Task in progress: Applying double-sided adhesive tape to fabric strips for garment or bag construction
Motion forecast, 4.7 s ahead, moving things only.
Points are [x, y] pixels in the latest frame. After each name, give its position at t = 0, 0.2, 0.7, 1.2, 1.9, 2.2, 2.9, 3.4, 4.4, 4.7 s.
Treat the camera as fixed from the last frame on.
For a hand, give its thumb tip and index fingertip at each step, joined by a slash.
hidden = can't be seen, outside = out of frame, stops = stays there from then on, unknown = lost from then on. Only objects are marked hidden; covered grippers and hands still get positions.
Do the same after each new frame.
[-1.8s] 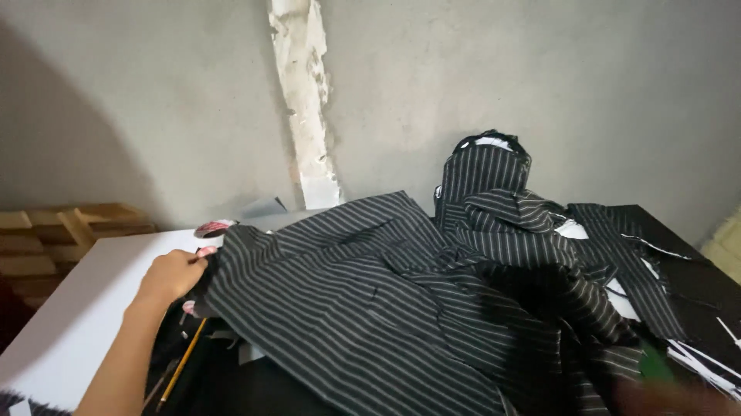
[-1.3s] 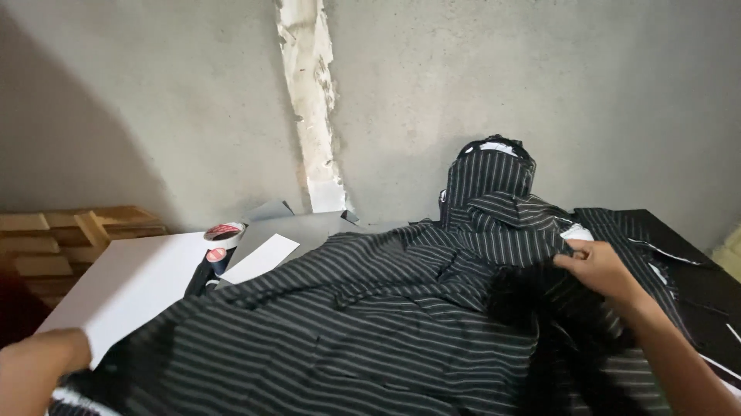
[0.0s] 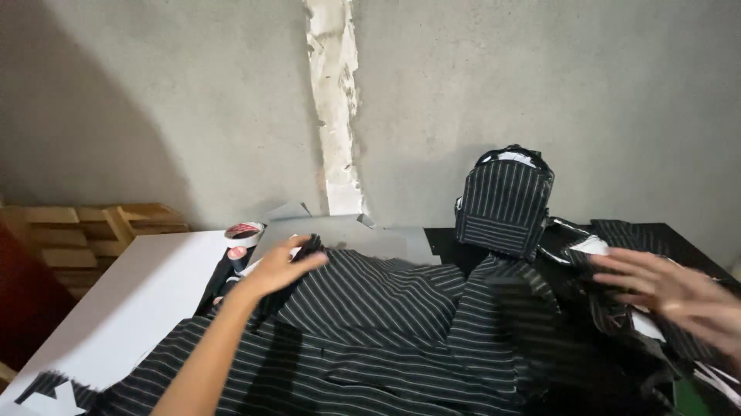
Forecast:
large black pinstriped fabric: [388, 335] [394, 335] [394, 332] [372, 341] [366, 344] [363, 347] [378, 368] [368, 362] [473, 370] [457, 365]
left hand: [322, 256]/[314, 245] [330, 270]/[323, 256] [220, 201]/[223, 200] [194, 257]/[209, 277] [228, 275]/[209, 260] [270, 305]/[272, 253] [217, 314]/[208, 317] [232, 337]/[206, 291] [400, 342]/[389, 305] [348, 345]/[323, 336]
right hand: [643, 309]/[604, 258] [568, 336]/[555, 288] [646, 221]/[621, 212] [712, 241]/[680, 238] [579, 342]/[575, 320] [511, 330]/[484, 269] [559, 338]/[545, 325] [482, 359]/[484, 344] [410, 370]/[400, 328] [418, 397]/[412, 348]

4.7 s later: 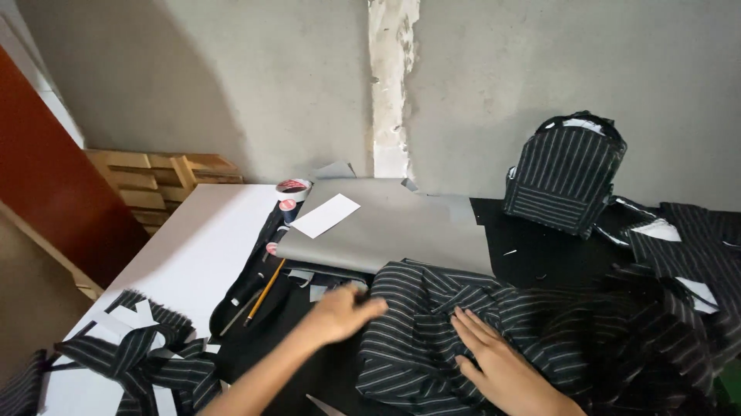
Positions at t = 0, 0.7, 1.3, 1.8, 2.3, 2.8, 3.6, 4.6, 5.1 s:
large black pinstriped fabric: [498, 335] [484, 346] [469, 353] [466, 352] [466, 352] [473, 348] [481, 333] [464, 340] [523, 328]
small pinstriped fabric scrap: [339, 310] [339, 310] [339, 310] [339, 310] [343, 317] [327, 339] stops
left hand: [390, 303]/[365, 293] [326, 271]/[316, 294] [234, 194]/[234, 223] [199, 210]/[202, 236] [334, 359]/[329, 317] [284, 322]/[280, 321] [441, 377]/[432, 277] [408, 304]/[415, 233] [514, 373]/[515, 349]
right hand: [454, 359]/[451, 314] [446, 320]/[444, 299] [434, 315]/[431, 317] [432, 324]/[426, 310] [431, 331]/[420, 314] [391, 342]/[400, 301] [438, 351]/[436, 310] [523, 375]/[521, 320] [555, 343]/[579, 332]

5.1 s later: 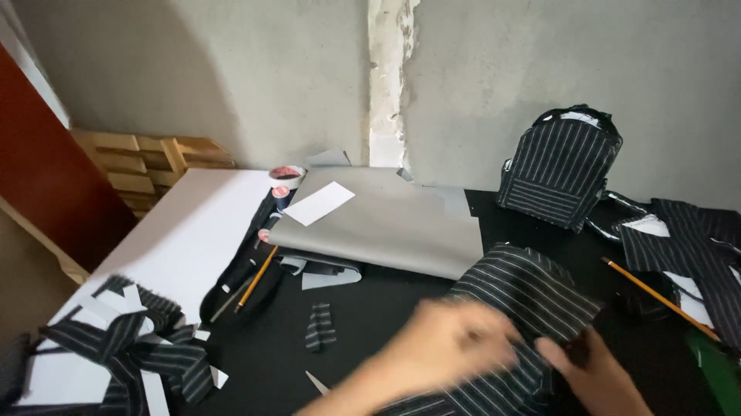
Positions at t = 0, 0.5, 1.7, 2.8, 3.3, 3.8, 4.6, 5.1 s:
large black pinstriped fabric: [515, 318] [565, 298] [392, 184] [397, 190] stops
small pinstriped fabric scrap: [321, 327] [321, 327] [321, 327] [321, 327] [349, 323] hidden hidden hidden
left hand: [505, 361]/[507, 338] [500, 331]/[515, 296] [166, 287]/[165, 282] [431, 408]/[420, 398] [384, 367]/[355, 331] [335, 341]/[349, 324] [353, 363]/[366, 349] [369, 375]/[380, 362]

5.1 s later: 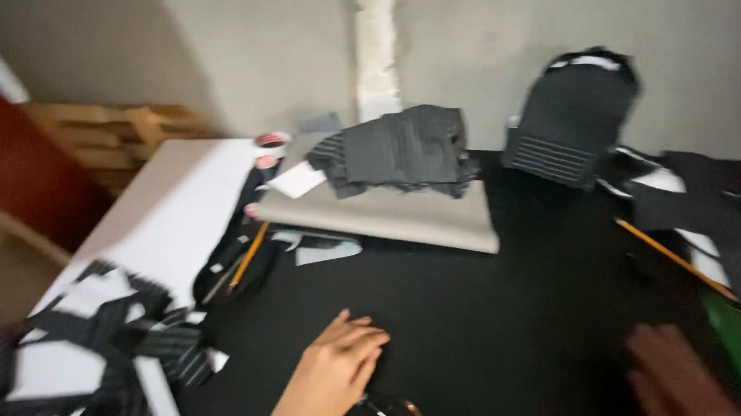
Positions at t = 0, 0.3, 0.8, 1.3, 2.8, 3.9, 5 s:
scissors with amber handles: [373, 404] [437, 358] [532, 291] [515, 191] [530, 217] stops
thin metal needle: hidden hidden hidden hidden [533, 303] [554, 283] hidden
left hand: [372, 352]/[384, 339] [327, 332]/[337, 320] [348, 290]/[334, 260] [347, 299]/[328, 268] [400, 325]/[387, 325] [354, 285]/[346, 287] [198, 261]/[185, 241]

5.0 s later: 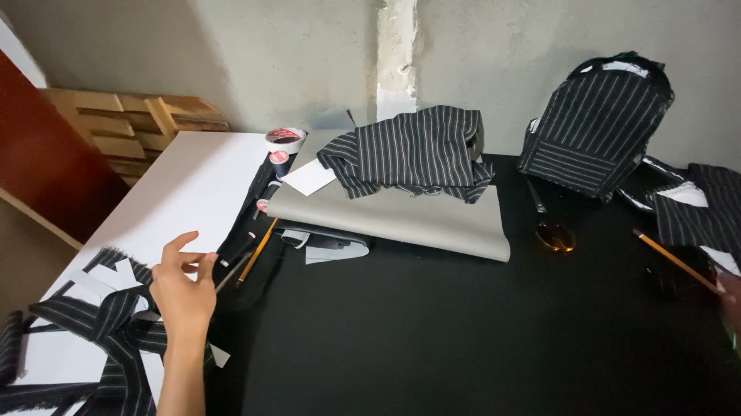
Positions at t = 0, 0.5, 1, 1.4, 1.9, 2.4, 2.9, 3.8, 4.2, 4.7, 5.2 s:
long pinstriped fabric strip: [148, 335] [148, 335] [148, 335] [148, 335] [148, 335] [148, 335] [148, 335] [157, 350] [162, 377] [479, 415] [516, 325]
long white paper strip: [153, 376] [153, 376] [153, 376] [153, 376] [153, 376] [153, 376] [153, 376] outside outside [485, 392] [475, 338]
left hand: [210, 257]/[198, 237] [234, 255]/[217, 230] [232, 177]/[230, 160] [252, 203]/[245, 179] [123, 251]/[120, 221] [221, 380]/[156, 344] [140, 375]/[125, 363] [169, 357]/[161, 365] [193, 368]/[186, 344] [374, 386]/[435, 370] [414, 321]/[439, 316]

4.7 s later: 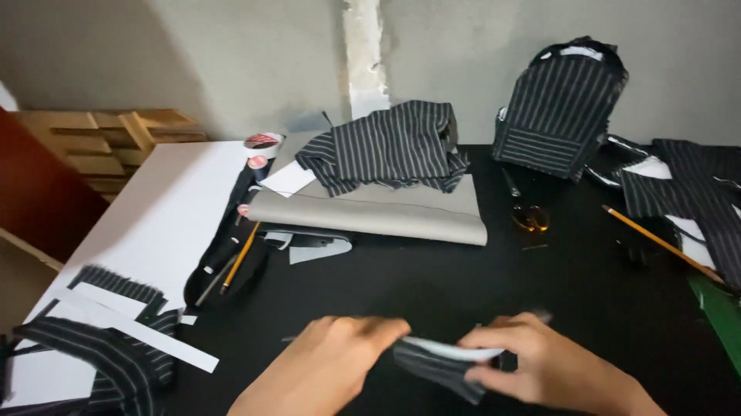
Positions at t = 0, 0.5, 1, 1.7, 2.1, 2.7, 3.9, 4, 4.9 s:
long pinstriped fabric strip: [440, 370] [472, 286] [469, 328] [449, 320] [452, 338] [451, 325] [464, 330] [457, 309] [436, 337]
long white paper strip: [446, 349] [436, 303] [445, 360] [433, 338] [438, 329] [442, 334] hidden hidden [425, 326]
left hand: [349, 361]/[407, 341] [384, 296]/[405, 287] [383, 362]/[383, 322] [338, 331]/[333, 330] [360, 336]/[349, 305] [360, 343]/[355, 335] [308, 321]/[316, 329] [320, 308]/[317, 309] [338, 339]/[335, 316]
right hand: [471, 381]/[452, 365] [559, 319]/[545, 303] [551, 401]/[540, 339] [572, 350]/[559, 345] [546, 336]/[538, 304] [534, 339]/[530, 327] [673, 332]/[644, 318] [616, 347]/[608, 310] [540, 325]/[537, 296]

